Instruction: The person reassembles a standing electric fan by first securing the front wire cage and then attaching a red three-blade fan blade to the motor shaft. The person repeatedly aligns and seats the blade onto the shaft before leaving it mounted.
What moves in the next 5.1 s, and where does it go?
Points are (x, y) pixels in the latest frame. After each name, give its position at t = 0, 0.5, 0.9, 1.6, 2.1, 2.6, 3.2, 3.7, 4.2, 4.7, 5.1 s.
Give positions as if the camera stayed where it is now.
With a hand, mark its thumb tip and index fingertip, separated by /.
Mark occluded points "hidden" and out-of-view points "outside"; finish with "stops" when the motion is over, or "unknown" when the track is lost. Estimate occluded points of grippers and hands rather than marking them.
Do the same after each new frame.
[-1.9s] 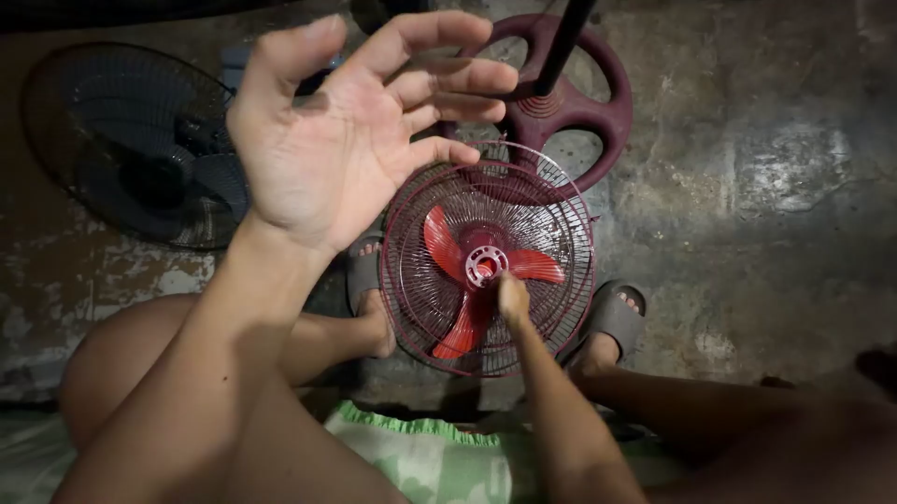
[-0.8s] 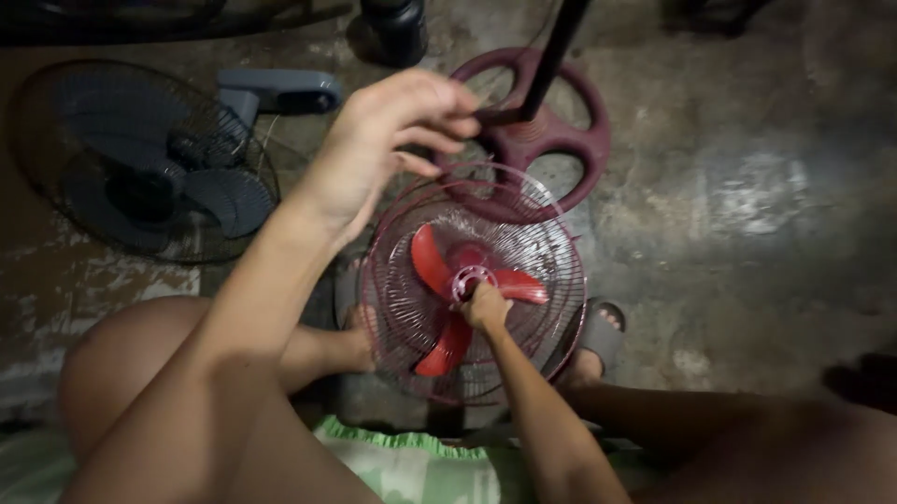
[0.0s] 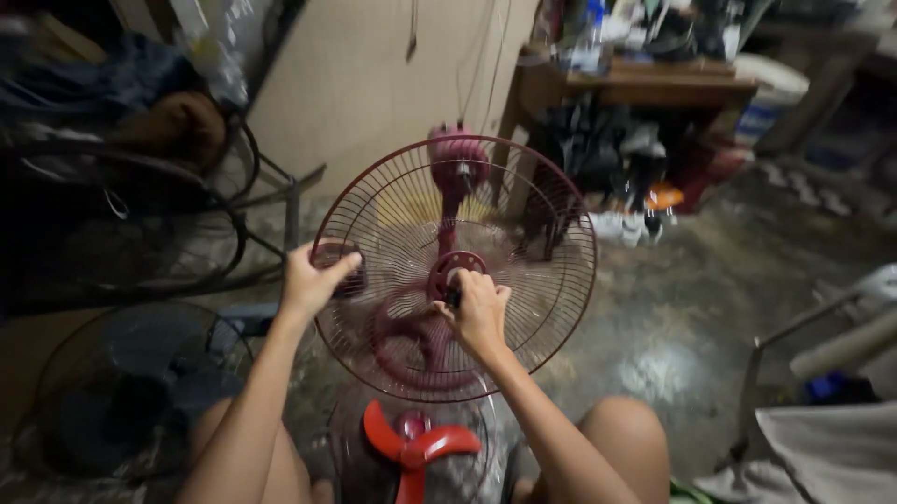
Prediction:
maroon wire fan cage with open hub: (455, 270) (443, 217) (444, 208) (441, 192) (442, 193) (443, 181) (444, 179) (443, 180) (443, 178) stops
black plastic locking nut: (454, 290) (474, 226) (477, 225) (511, 231) (572, 223) (546, 217) (543, 216) stops
left hand: (357, 257)/(353, 250) (342, 223)/(341, 221) (342, 212)/(340, 211) (349, 202)/(346, 209) (352, 203)/(348, 214) (355, 199)/(349, 210) (355, 193)/(352, 198) (355, 194)/(352, 199) (355, 194)/(350, 198) (356, 197)/(351, 204) (358, 197)/(349, 206)
right hand: (436, 304)/(452, 279) (471, 224)/(469, 213) (476, 220)/(471, 207) (508, 210)/(510, 219) (544, 214)/(576, 208) (530, 212)/(545, 211) (529, 209)/(541, 212) (525, 210)/(539, 213) (528, 209)/(540, 201) (525, 208)/(543, 187) (528, 202)/(553, 177)

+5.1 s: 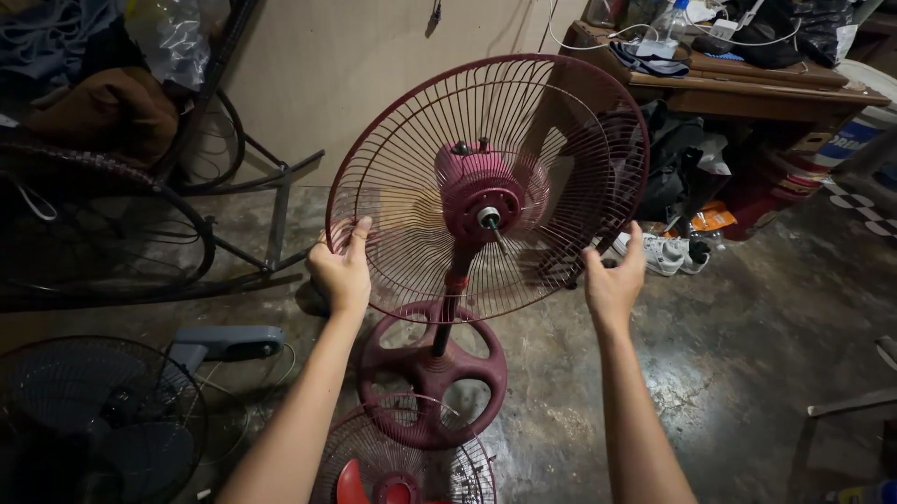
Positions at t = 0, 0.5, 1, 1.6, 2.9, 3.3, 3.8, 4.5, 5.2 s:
black plastic locking nut: (611, 260) (540, 236) (509, 265) (505, 261) (535, 256) (525, 263) (538, 270) (503, 263) (488, 220)
left hand: (367, 221)/(353, 230) (367, 221)/(357, 228) (371, 221)/(357, 232) (461, 265)/(469, 217) (476, 247)/(466, 200) (473, 249)/(466, 200) (480, 248)/(471, 202) (484, 243)/(472, 201) (469, 234)/(472, 200)
right hand: (593, 245)/(637, 218) (514, 223)/(532, 210) (477, 254)/(508, 209) (476, 253)/(507, 203) (512, 263)/(525, 238) (495, 265)/(517, 234) (533, 256)/(533, 257) (501, 258)/(511, 240) (477, 234)/(506, 211)

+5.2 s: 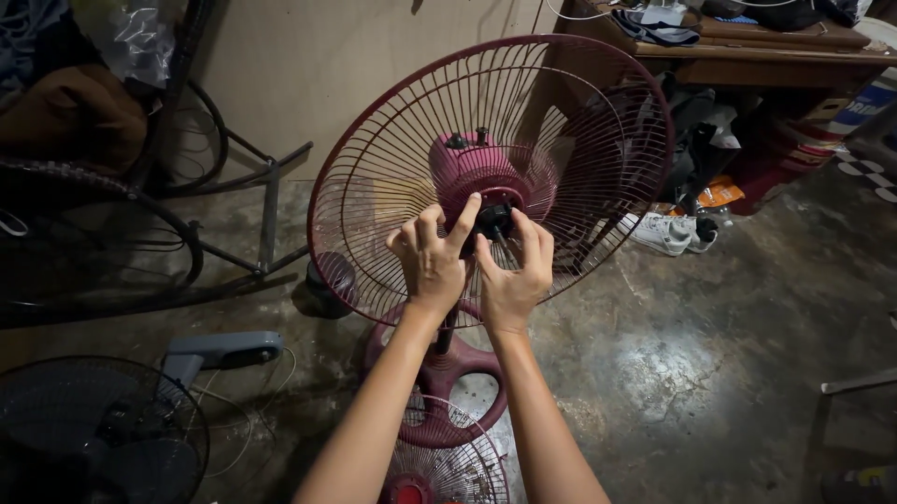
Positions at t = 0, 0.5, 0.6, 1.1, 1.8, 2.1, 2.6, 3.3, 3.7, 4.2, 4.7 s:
right hand: (482, 236)/(513, 209) (476, 235)/(504, 205) (475, 233)/(508, 204) (476, 221)/(512, 214) (477, 227)/(507, 212) (477, 225)/(502, 217) (472, 235)/(507, 212) (468, 232)/(518, 221) (479, 216)/(501, 216) (475, 228)/(504, 203) (473, 229)/(513, 202)

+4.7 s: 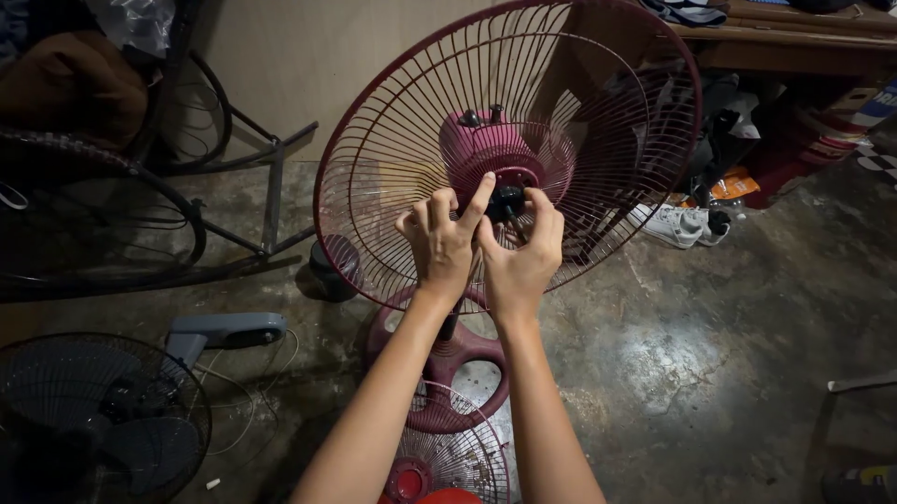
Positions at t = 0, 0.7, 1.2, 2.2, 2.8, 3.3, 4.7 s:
maroon wire fan cage with open hub: (506, 169) (506, 169) (506, 171) (505, 167) (489, 176) (484, 179) (500, 186)
left hand: (471, 211)/(490, 178) (485, 224)/(490, 177) (496, 233)/(489, 180) (496, 230)/(489, 178) (481, 234)/(483, 182) (487, 233)/(481, 182) (487, 241)/(492, 188)
right hand: (487, 215)/(530, 187) (488, 211)/(526, 193) (500, 198)/(509, 213) (503, 196)/(515, 206) (487, 202)/(526, 197) (515, 187)/(516, 206) (522, 195)/(527, 221)

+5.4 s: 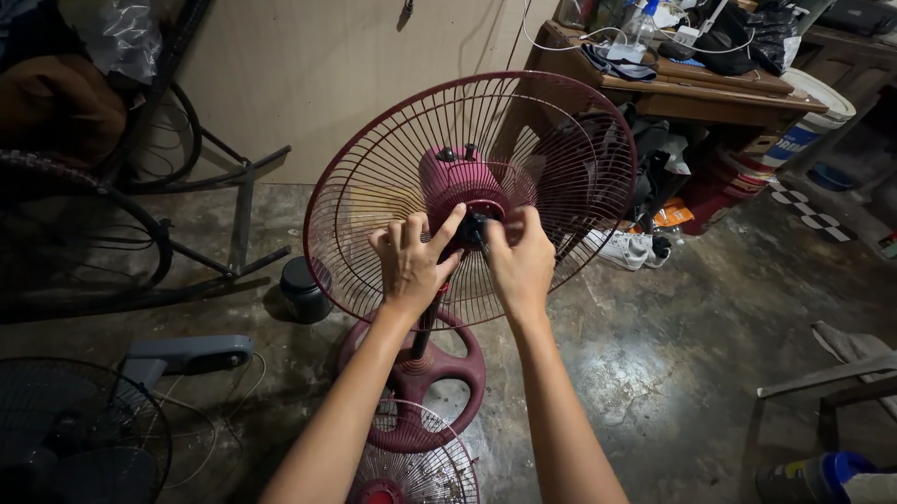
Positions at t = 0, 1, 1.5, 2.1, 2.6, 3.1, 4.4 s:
maroon wire fan cage with open hub: (471, 206) (471, 205) (470, 204) (472, 202) (475, 204) (475, 203) (491, 228)
left hand: (462, 258)/(461, 208) (457, 253)/(462, 206) (458, 251)/(464, 207) (458, 253)/(464, 206) (455, 252)/(464, 207) (456, 254)/(463, 205) (336, 310)/(349, 277)
right hand: (491, 222)/(505, 216) (455, 222)/(489, 218) (478, 208)/(488, 233) (482, 210)/(489, 234) (492, 214)/(482, 231) (493, 214)/(488, 235) (541, 303)/(514, 303)

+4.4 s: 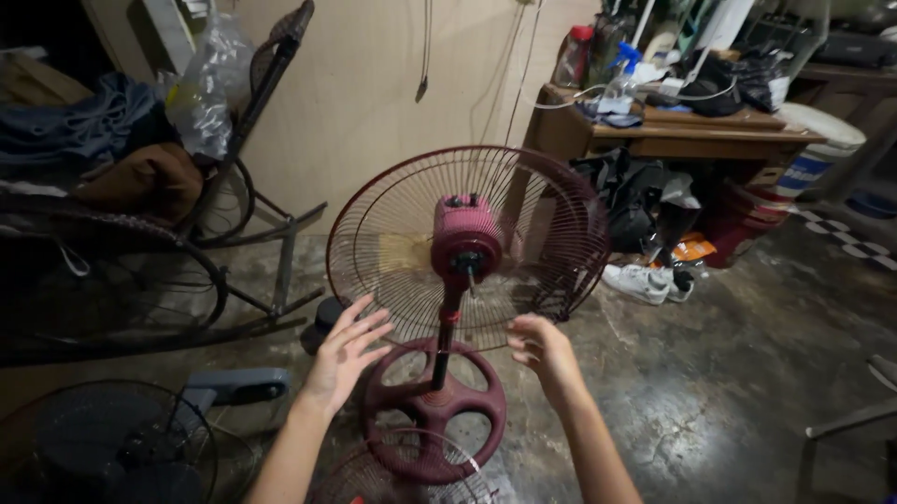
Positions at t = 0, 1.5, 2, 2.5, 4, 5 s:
left hand: (353, 319)/(367, 294) (319, 316)/(365, 290) stops
right hand: (537, 315)/(515, 316) (574, 315)/(520, 302) (571, 319)/(523, 309) (567, 318)/(524, 311) (567, 318)/(526, 311) (551, 315)/(507, 311)

